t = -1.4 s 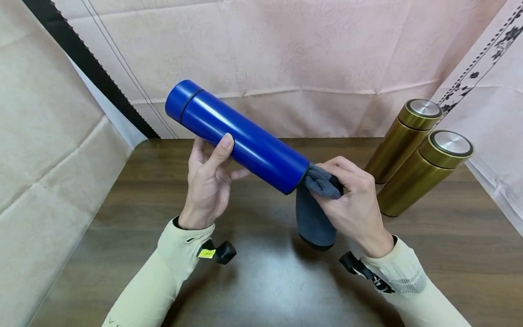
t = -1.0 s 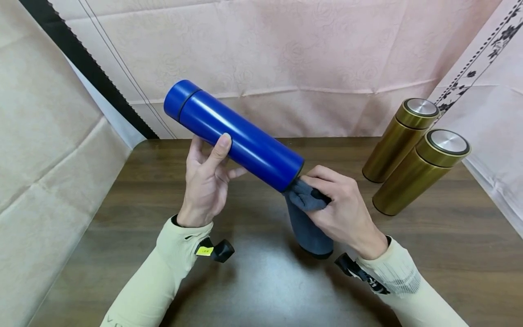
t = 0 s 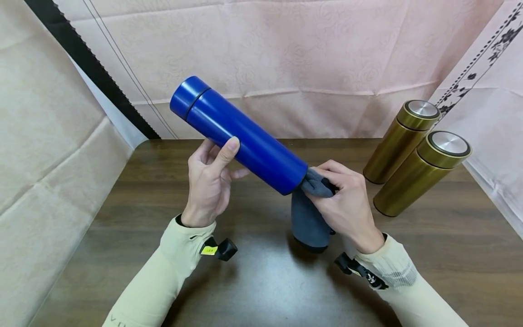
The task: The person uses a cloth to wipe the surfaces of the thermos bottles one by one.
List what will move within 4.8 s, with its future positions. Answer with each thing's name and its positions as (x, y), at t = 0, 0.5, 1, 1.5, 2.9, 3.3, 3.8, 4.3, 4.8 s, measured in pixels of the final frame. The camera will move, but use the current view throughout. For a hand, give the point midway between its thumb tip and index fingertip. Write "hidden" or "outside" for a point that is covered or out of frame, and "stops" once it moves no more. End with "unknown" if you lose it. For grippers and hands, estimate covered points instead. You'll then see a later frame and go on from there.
dark gray cloth: (310, 214) (310, 226) (319, 212) (312, 221) (314, 223) (318, 231) (326, 215) (313, 225) (316, 233)
right hand: (299, 179) (293, 192) (308, 174) (294, 187) (297, 188) (296, 195) (311, 176) (294, 192) (295, 197)

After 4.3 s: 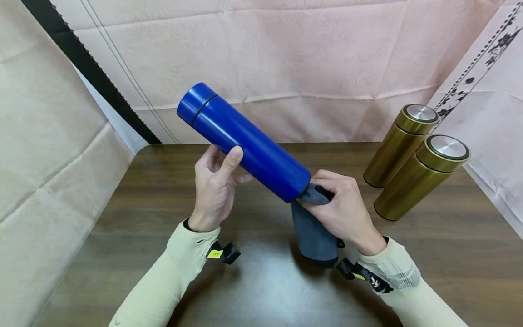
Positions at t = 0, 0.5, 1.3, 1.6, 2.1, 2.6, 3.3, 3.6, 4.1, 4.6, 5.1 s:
blue thermos bottle: (244, 143) (241, 140) (246, 142) (243, 141) (244, 141) (247, 143) (239, 138) (242, 140) (246, 142) (277, 159) (350, 180)
dark gray cloth: (313, 229) (316, 237) (310, 224) (309, 231) (325, 226) (321, 217) (310, 234) (321, 233) (348, 196) (363, 216) (423, 254)
left hand: (238, 141) (236, 139) (238, 142) (237, 140) (236, 139) (241, 141) (234, 138) (236, 139) (244, 144) (279, 164) (347, 183)
right hand: (294, 196) (294, 201) (296, 190) (289, 198) (305, 187) (306, 181) (289, 200) (298, 196) (338, 164) (358, 183) (423, 213)

